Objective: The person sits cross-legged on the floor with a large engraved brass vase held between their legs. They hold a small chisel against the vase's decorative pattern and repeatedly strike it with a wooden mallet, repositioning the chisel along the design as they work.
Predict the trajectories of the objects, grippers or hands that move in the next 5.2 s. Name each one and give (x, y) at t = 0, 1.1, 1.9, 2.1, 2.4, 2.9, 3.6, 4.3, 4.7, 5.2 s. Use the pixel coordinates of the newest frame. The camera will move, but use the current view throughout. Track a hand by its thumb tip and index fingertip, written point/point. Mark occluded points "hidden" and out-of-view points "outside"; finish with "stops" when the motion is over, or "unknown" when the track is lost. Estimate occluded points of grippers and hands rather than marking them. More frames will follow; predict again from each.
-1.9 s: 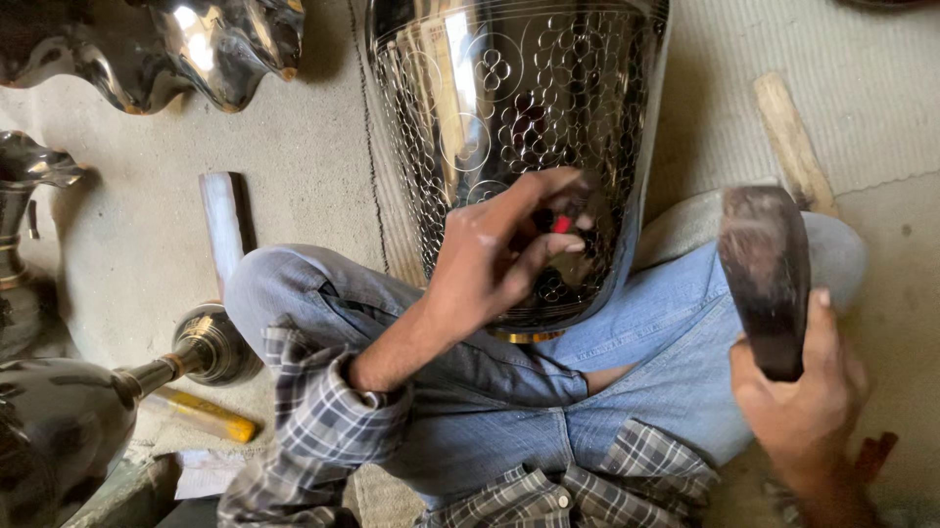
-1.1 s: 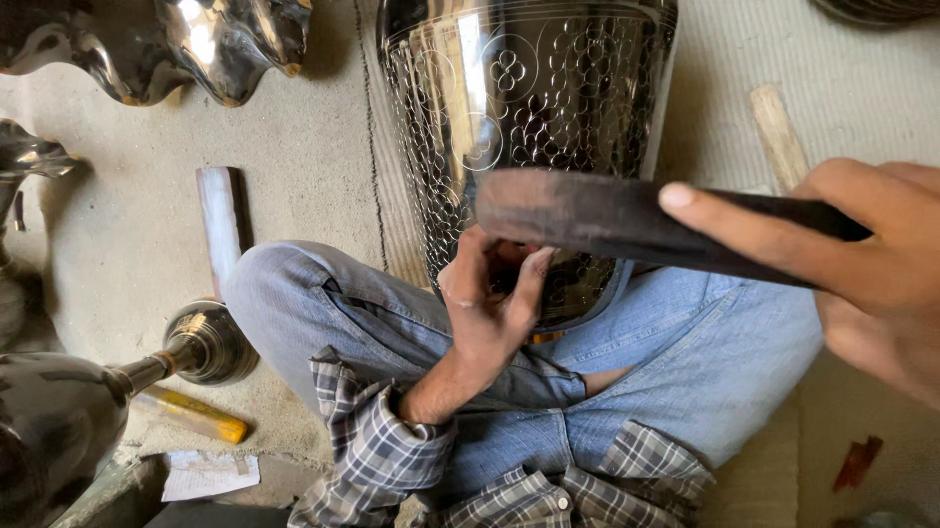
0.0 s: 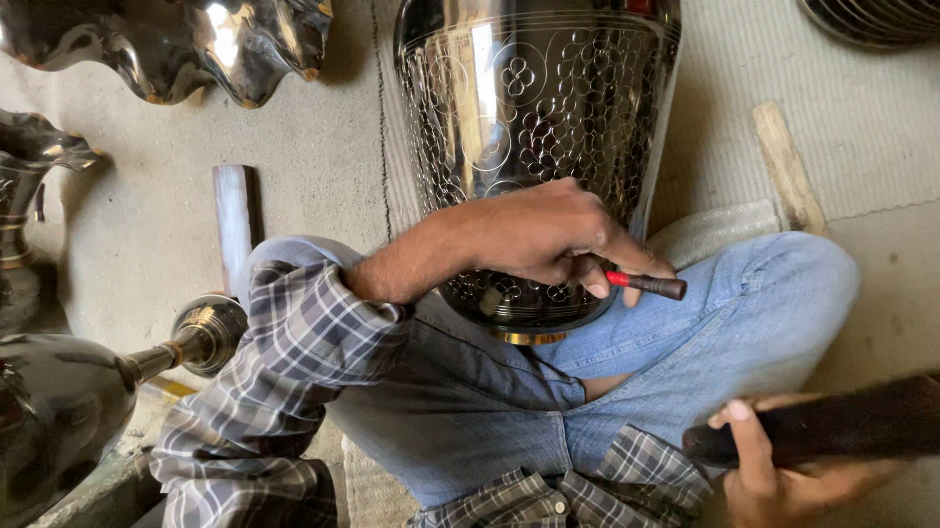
small metal chisel with red band: (632, 280) (553, 253) hidden hidden hidden hidden (627, 275) (573, 247) (529, 261) hidden
dark flat wooden mallet: (830, 425) (690, 238) (626, 265) (608, 248) (579, 250) (676, 233) (891, 396) (770, 221) (659, 221) (618, 220)
left hand: (609, 302)/(678, 281) (560, 249)/(568, 214) (532, 287)/(454, 277) (531, 284)/(464, 266) (538, 282)/(475, 272) (553, 256)/(542, 240) (588, 265)/(658, 261) (571, 256)/(581, 220) (544, 264)/(530, 246) (529, 256)/(501, 236)
right hand: (747, 400)/(878, 396) (779, 311)/(759, 215) (798, 279)/(619, 249) (766, 259)/(607, 231) (749, 269)/(615, 229) (816, 269)/(696, 206) (803, 380)/(845, 386) (798, 296)/(829, 206) (778, 274)/(700, 192) (759, 246)/(623, 194)

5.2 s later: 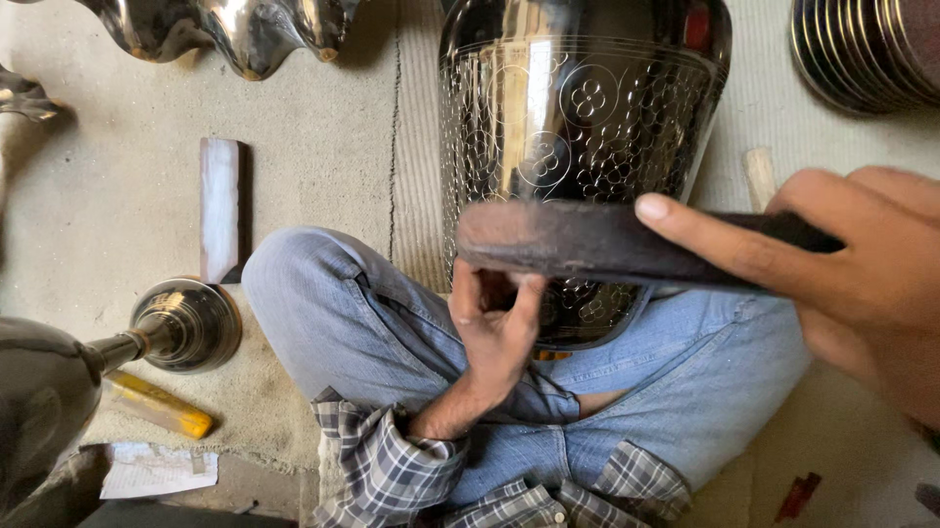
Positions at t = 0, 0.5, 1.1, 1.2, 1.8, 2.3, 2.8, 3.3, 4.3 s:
small metal chisel with red band: hidden hidden (575, 253) (578, 253) (623, 278) (630, 308) (594, 259) (563, 252) (551, 243)
dark flat wooden mallet: (639, 243) (639, 238) (705, 236) (741, 209) (754, 305) (762, 362) (820, 242) (684, 226) (686, 203)
left hand: (539, 268)/(513, 246) (551, 271)/(531, 253) (581, 266)/(584, 217) (582, 269)/(587, 221) (605, 292)/(644, 272) (595, 293)/(668, 309) (586, 275)/(606, 234) (565, 262)/(563, 215) (567, 258)/(560, 226)
right hand: (765, 282)/(653, 220) (786, 259)/(661, 206) (795, 298)/(758, 197) (801, 290)/(792, 174) (754, 354)/(806, 299) (749, 392)/(783, 393) (757, 333)/(820, 237) (791, 288)/(725, 201) (784, 258)/(736, 168)

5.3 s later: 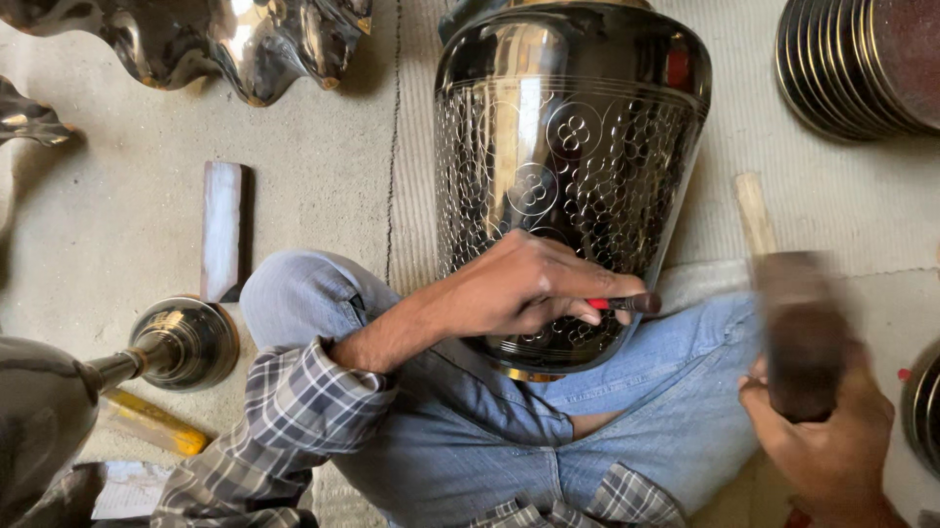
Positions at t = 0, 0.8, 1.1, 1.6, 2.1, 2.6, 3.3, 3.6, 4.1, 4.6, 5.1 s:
small metal chisel with red band: (609, 304) (565, 243) (595, 260) (626, 303) (623, 324) (612, 293) (515, 258) (513, 267) (559, 264) (589, 262) (613, 288)
dark flat wooden mallet: (801, 337) (882, 328) (814, 360) (813, 367) (863, 451) (726, 326) (707, 226) (746, 145) (693, 225) (773, 274) (748, 328)
left hand: (595, 309)/(638, 292) (561, 262)/(580, 210) (590, 291)/(625, 230) (605, 311)/(664, 297) (593, 324)/(662, 332) (594, 294)/(635, 276) (542, 272)/(508, 225) (541, 277)/(503, 246) (566, 280)/(559, 233) (589, 282)/(613, 234) (596, 299)/(639, 273)
right hand: (742, 377)/(783, 338) (875, 328)/(844, 302) (794, 420)/(797, 355) (727, 406)/(756, 393) (753, 400)/(794, 400) (750, 381)/(777, 331) (771, 314)/(768, 206) (790, 256)/(776, 157) (770, 299)/(731, 196) (769, 345)/(834, 269) (749, 390)/(803, 334)

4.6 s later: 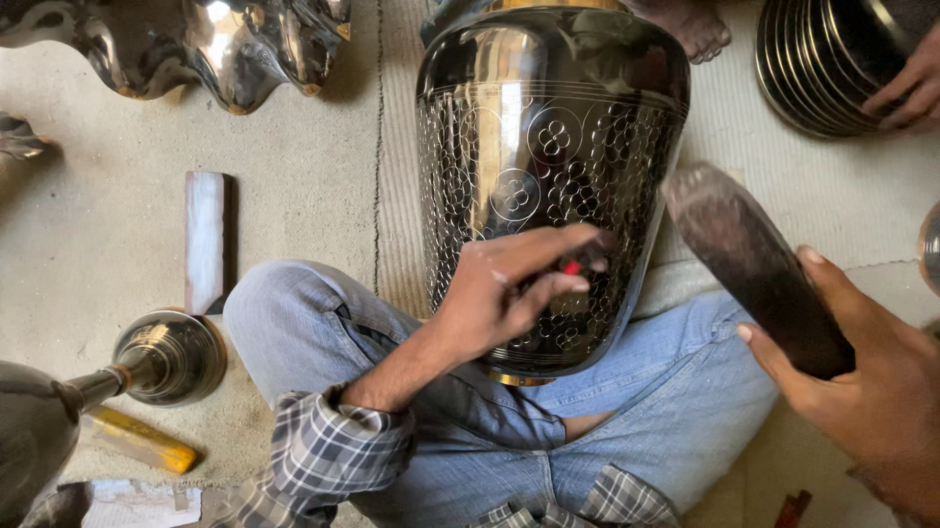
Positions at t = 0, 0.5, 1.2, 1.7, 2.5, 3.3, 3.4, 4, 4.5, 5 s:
small metal chisel with red band: (577, 263) (601, 288) (623, 298) (619, 323) (516, 255) (578, 273) (590, 273) (520, 260) (514, 268) (508, 275)
dark flat wooden mallet: (758, 270) (736, 324) (724, 364) (778, 393) (688, 232) (712, 270) (727, 280) (706, 257) (638, 245) (692, 179)
left hand: (577, 283)/(600, 234) (585, 299)/(626, 273) (599, 304)/(662, 290) (588, 327)/(652, 323) (537, 269)/(508, 220) (571, 276)/(605, 237) (581, 296)/(610, 250) (540, 273)/(520, 230) (532, 285)/(499, 261) (541, 281)/(506, 256)
right hand: (757, 340)/(817, 264) (739, 385)/(789, 328) (690, 399)/(758, 368) (718, 401)/(754, 385) (765, 301)/(751, 229) (769, 342)/(776, 243) (757, 355)/(779, 279) (757, 332)/(768, 243) (714, 279)/(625, 219) (741, 263)/(709, 203)

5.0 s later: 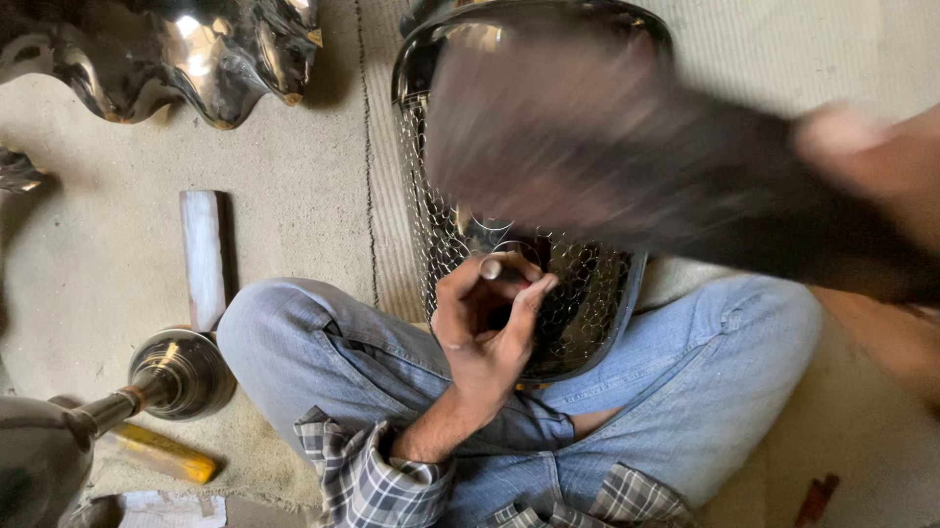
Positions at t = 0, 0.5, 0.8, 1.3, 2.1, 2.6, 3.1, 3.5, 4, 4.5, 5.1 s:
small metal chisel with red band: (504, 279) (561, 269) (565, 272) (616, 295) (562, 266) (615, 326) (619, 347) (627, 316) (594, 301) (620, 339) (630, 328)
dark flat wooden mallet: (690, 169) (715, 205) (713, 252) (802, 305) (816, 424) (832, 458) (745, 403) (757, 371) (802, 384) (860, 463) (862, 385)
left hand: (538, 283)/(499, 260) (566, 279)/(563, 238) (565, 278)/(572, 235) (593, 299)/(635, 283) (563, 290)/(583, 234) (594, 334)/(641, 317) (595, 344)/(654, 352) (596, 316)/(653, 317) (579, 305)/(630, 290) (598, 342)/(658, 342) (581, 321)/(644, 319)
right hand: (749, 255)/(708, 197) (783, 288)/(735, 203) (787, 331)/(751, 236) (746, 371)/(798, 324) (724, 394)/(758, 397) (751, 429)/(847, 430) (712, 417)/(773, 420) (693, 415)/(785, 390) (705, 410)/(820, 381) (766, 419)/(844, 413) (763, 377)/(793, 351)

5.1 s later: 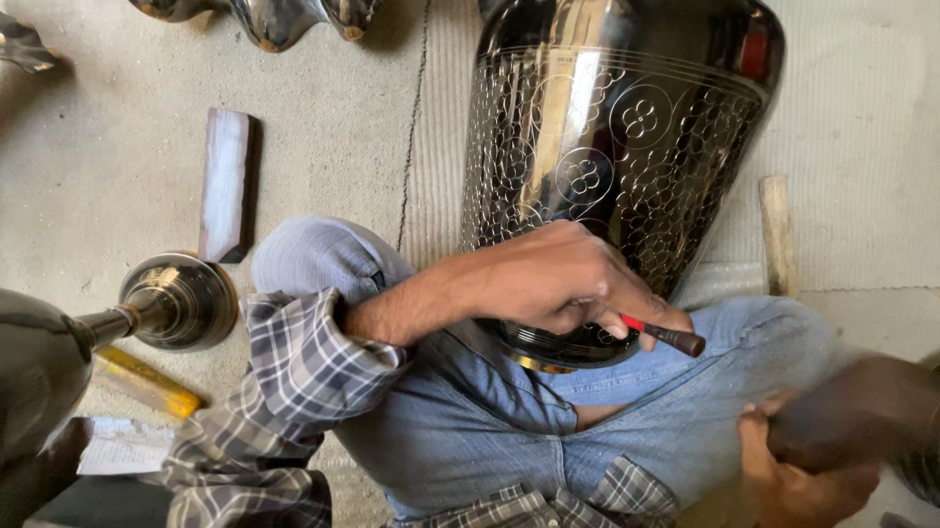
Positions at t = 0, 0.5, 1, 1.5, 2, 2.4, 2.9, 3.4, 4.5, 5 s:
small metal chisel with red band: (651, 329) (633, 295) (615, 285) (544, 272) (530, 273) (594, 265) (557, 262) (520, 276) (583, 263) (628, 292)
dark flat wooden mallet: (852, 415) (896, 417) (754, 290) (654, 233) (635, 240) (797, 192) (653, 216) (587, 216) (725, 235) (905, 321)
left hand: (601, 314)/(668, 322) (600, 298)/(651, 278) (592, 286)/(631, 266) (563, 284)/(555, 250) (548, 273)/(527, 251) (593, 289)/(610, 235) (565, 278)/(564, 256) (554, 282)/(528, 271) (590, 284)/(594, 246) (588, 290)/(649, 279)
right hand: (755, 395)/(797, 375) (841, 384)/(862, 403) (785, 360)/(820, 288) (781, 285)/(690, 205) (798, 271)/(665, 214) (816, 278)/(833, 203) (773, 268)/(698, 189) (771, 242)/(607, 213) (812, 319)/(747, 225) (800, 361)/(834, 348)

